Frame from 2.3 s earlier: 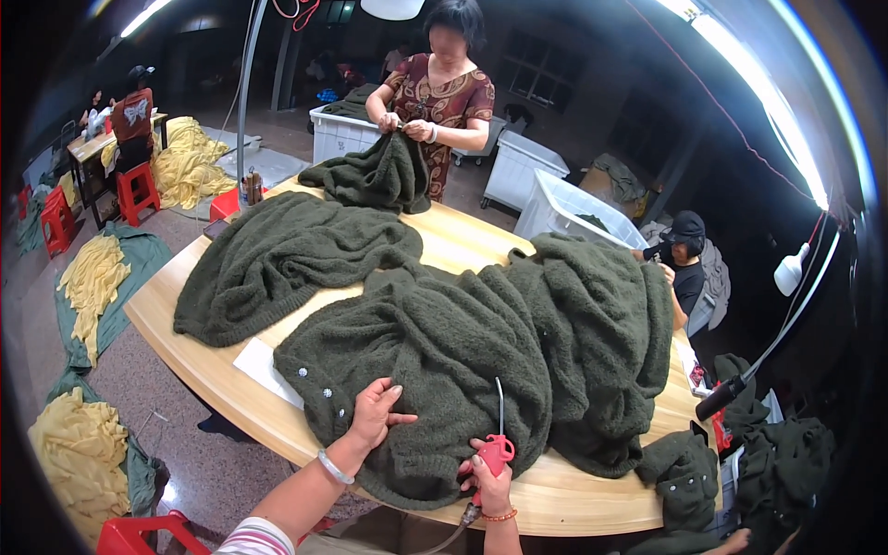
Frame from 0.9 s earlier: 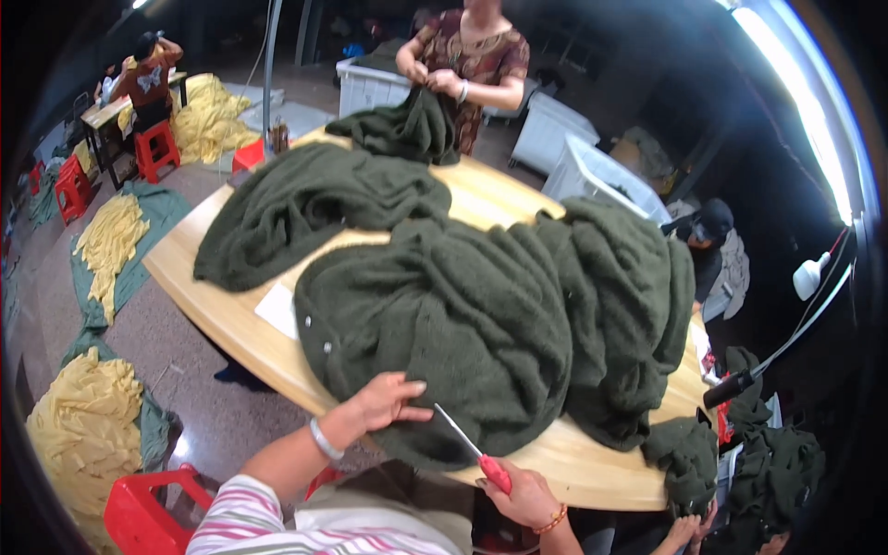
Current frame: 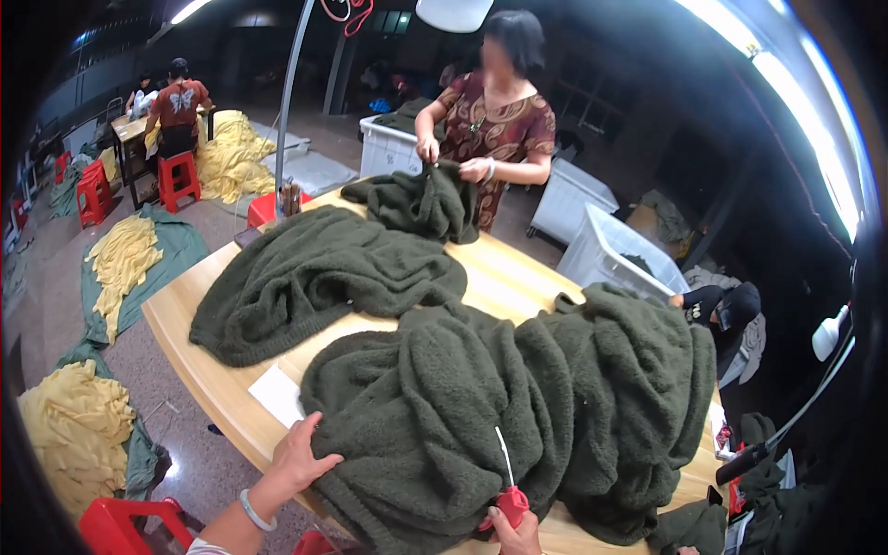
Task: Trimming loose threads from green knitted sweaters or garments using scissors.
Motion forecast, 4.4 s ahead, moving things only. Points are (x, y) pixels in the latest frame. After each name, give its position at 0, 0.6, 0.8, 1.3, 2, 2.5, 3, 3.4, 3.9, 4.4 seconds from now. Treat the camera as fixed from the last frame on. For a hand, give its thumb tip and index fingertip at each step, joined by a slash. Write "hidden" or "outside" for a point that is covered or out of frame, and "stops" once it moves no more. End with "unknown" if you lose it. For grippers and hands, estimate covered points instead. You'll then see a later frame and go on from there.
red air blow gun with metal nozzle: (512, 504) (503, 508) (485, 520) (525, 525) (437, 523) (630, 553) (721, 538) outside (573, 541) (523, 487)
dark green knitted cardigan: (416, 423) (377, 413) (319, 414) (306, 346) (380, 408) (547, 449) (724, 498) (698, 514) stops
dark green knitted cardigan: hidden hidden (492, 461) (492, 461) (492, 461) (492, 461) (492, 461) (491, 454) (431, 404) (404, 440)
left hand: (341, 459)/(314, 413) (213, 390)/(245, 361) (240, 391)/(272, 354) (217, 123)/(226, 84) outside/(503, 413) unknown
right hand: (492, 510)/(490, 506) (484, 516)/(488, 497) (469, 530)/(478, 506) (506, 531)/(510, 512) (434, 535)/(441, 515) (624, 540)/(633, 527) (741, 520)/(735, 520) outside (557, 548)/(564, 529) (510, 497)/(516, 482)

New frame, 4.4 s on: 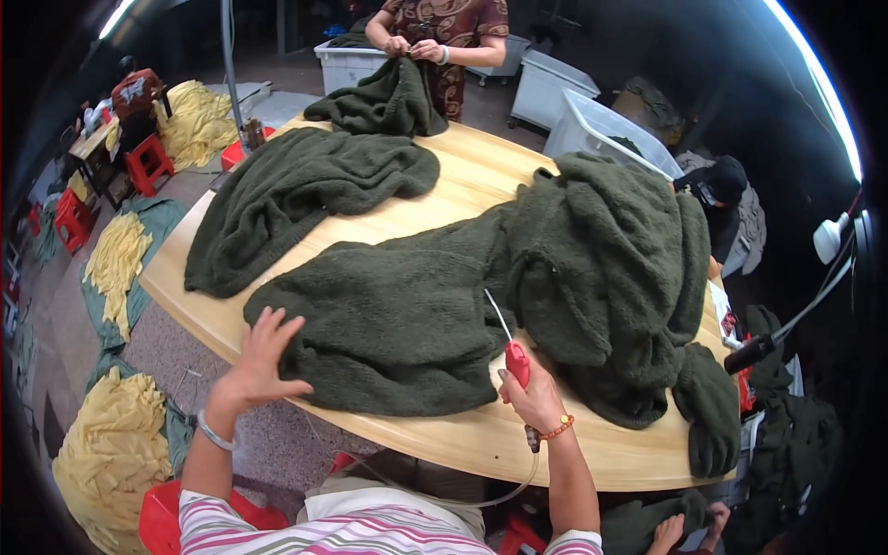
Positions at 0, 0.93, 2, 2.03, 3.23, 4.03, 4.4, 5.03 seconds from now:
red air blow gun with metal nozzle: (516, 362) (543, 391) (568, 224) (553, 240) (511, 284) (510, 287) (510, 287) (520, 281)
dark green knitted cardigan: (388, 326) (401, 353) (418, 299) (419, 295) (414, 262) stops
left hand: (302, 388)/(299, 327) (352, 418)/(353, 380) (331, 376)/(320, 348) (342, 374)/(333, 344) (455, 347)/(453, 305) (452, 345)/(449, 308) (457, 343)/(455, 305) (463, 348)/(462, 310)
right hand: (504, 374)/(509, 358) (520, 408)/(535, 394) (553, 238)/(557, 224) (538, 256)/(542, 243) (501, 291)/(490, 279) (499, 293)/(489, 282) (501, 292)/(490, 279) (506, 285)/(498, 276)

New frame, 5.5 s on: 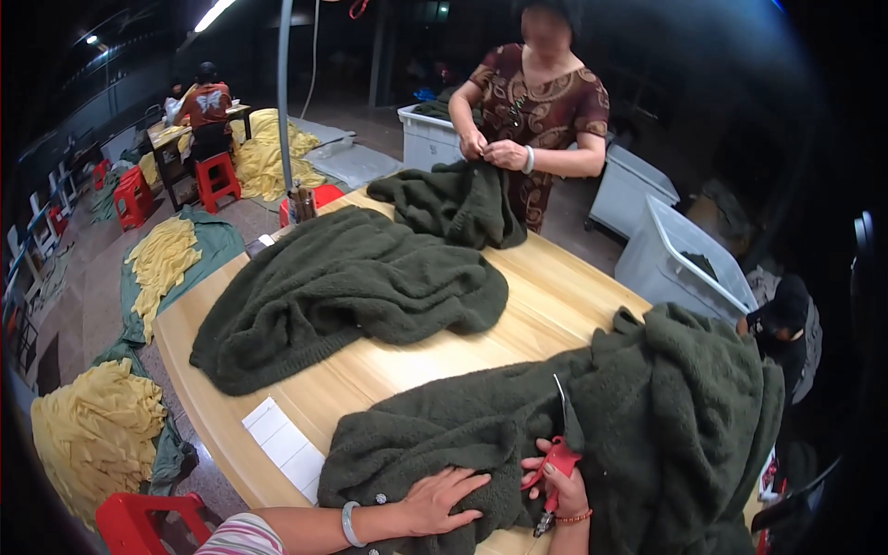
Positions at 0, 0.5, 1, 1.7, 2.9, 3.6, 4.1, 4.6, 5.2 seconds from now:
red air blow gun with metal nozzle: (559, 459) (555, 462) (556, 459) (559, 453) (557, 541) outside outside outside outside
dark green knitted cardigan: (444, 444) (444, 444) (444, 444) (444, 444) (444, 444) (444, 468) (442, 465) (442, 488) (445, 470)
left hand: (479, 515)/(488, 476) (477, 514)/(484, 477) (478, 505)/(485, 474) (471, 473)/(476, 464) (394, 423)/(414, 402) (381, 492)/(376, 458) (385, 491)/(386, 480) (382, 521)/(381, 505) (383, 520)/(379, 514)
right hand: (549, 466)/(540, 443) (544, 467)/(537, 445) (545, 463)/(537, 442) (547, 459)/(541, 439) (542, 544)/(542, 525) outside outside outside outside

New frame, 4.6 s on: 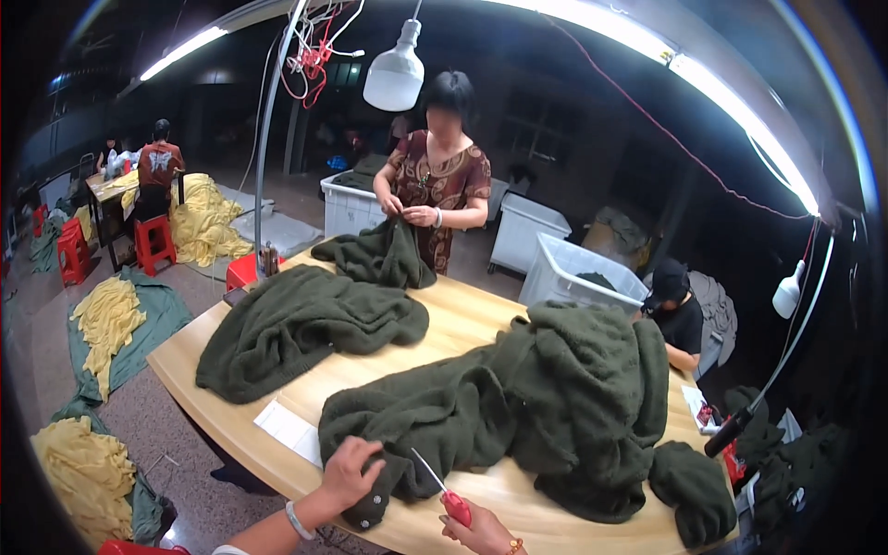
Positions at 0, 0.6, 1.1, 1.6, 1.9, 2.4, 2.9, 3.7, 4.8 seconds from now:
red air blow gun with metal nozzle: (457, 508) (445, 530) (453, 530) (471, 523) (466, 542) outside outside (485, 529) (545, 500)
dark green knitted cardigan: (416, 423) (414, 422) (413, 427) (403, 427) (410, 430) (405, 430) (407, 429) (418, 441) (424, 443)
left hand: (380, 464)/(378, 448) (377, 476)/(373, 473) (381, 478)/(377, 474) (392, 500)/(388, 489) (386, 502)/(384, 497) (375, 489)/(373, 485) (366, 516)/(369, 500) (347, 416)/(338, 404) (416, 348)/(416, 342)
right hand: (442, 519)/(444, 507) (436, 545)/(441, 530) (447, 544)/(452, 529) (460, 540)/(459, 521) outside/(455, 537) outside/(442, 551) outside/(448, 554) (477, 541)/(478, 521) (526, 507)/(529, 491)

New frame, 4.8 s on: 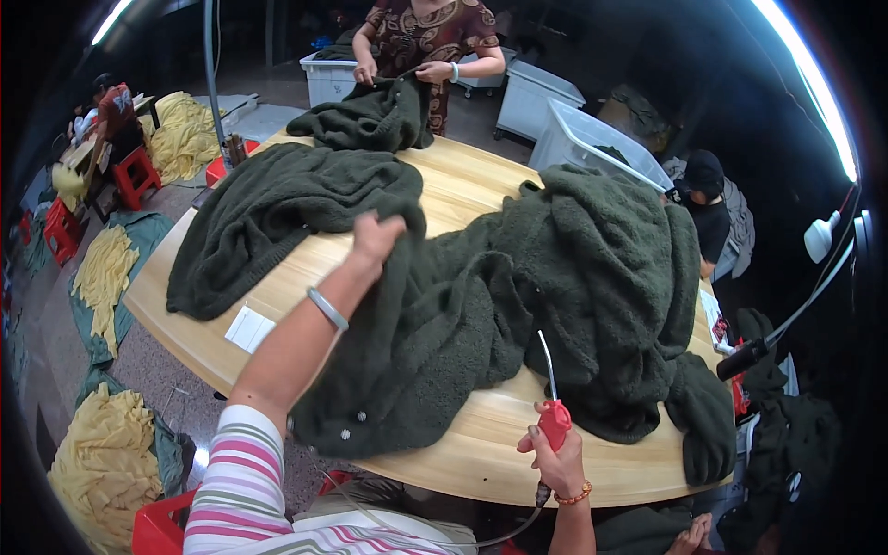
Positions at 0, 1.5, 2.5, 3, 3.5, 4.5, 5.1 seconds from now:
red air blow gun with metal nozzle: (555, 422) (497, 301) (464, 275) (405, 249) (617, 283) (473, 325) (581, 231)
dark green knitted cardigan: (416, 340) (366, 369) (313, 330) (311, 332) (368, 333) (378, 366) (396, 264)
left hand: (399, 224)/(400, 216) (423, 340)/(420, 321) (397, 457)/(411, 444) (278, 362)/(277, 339) (315, 296)/(325, 291) (346, 405)/(335, 370) (252, 111)/(255, 95)
right hand: (533, 429)/(537, 408) (481, 309)/(485, 310) (434, 290)/(453, 282) (401, 268)/(410, 250) (590, 294)/(600, 269) (465, 351)/(480, 326) (555, 239)/(561, 219)

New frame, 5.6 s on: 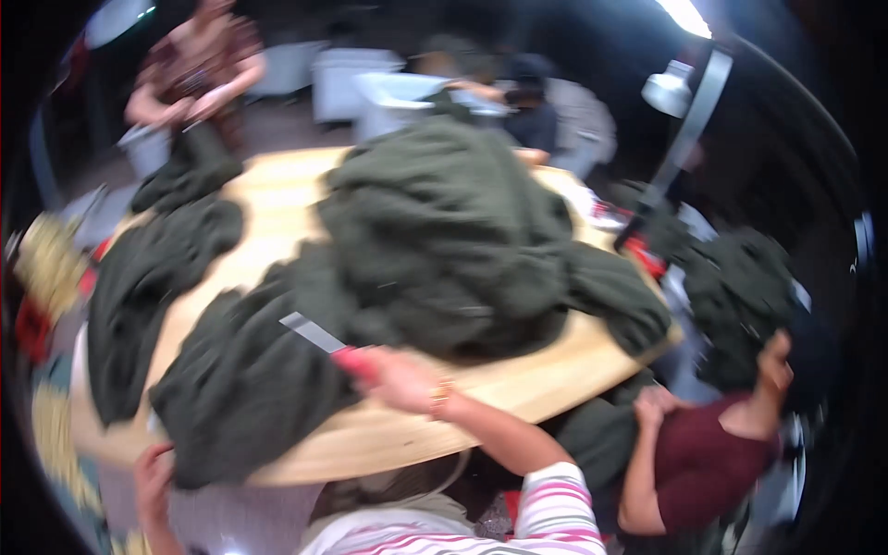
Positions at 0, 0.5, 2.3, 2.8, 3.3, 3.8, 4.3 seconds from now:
red air blow gun with metal nozzle: (354, 364) (352, 320) (321, 425) (352, 397) (327, 418) (343, 390) (360, 410)
dark green knitted cardigan: (257, 375) (248, 376) (272, 379) (270, 387) (277, 373) (290, 376) (281, 373)
left hand: (167, 467)/(164, 445) (226, 423)/(201, 410) (330, 407)/(308, 363) (244, 367)/(228, 343) (240, 358)/(246, 362) (272, 343)/(268, 322) (236, 378)/(225, 348)
right hand: (362, 389)/(348, 360) (346, 339)/(345, 316) (330, 438)/(316, 412) (349, 414)/(339, 383) (333, 433)/(321, 409) (354, 407)/(355, 389) (359, 427)/(348, 398)

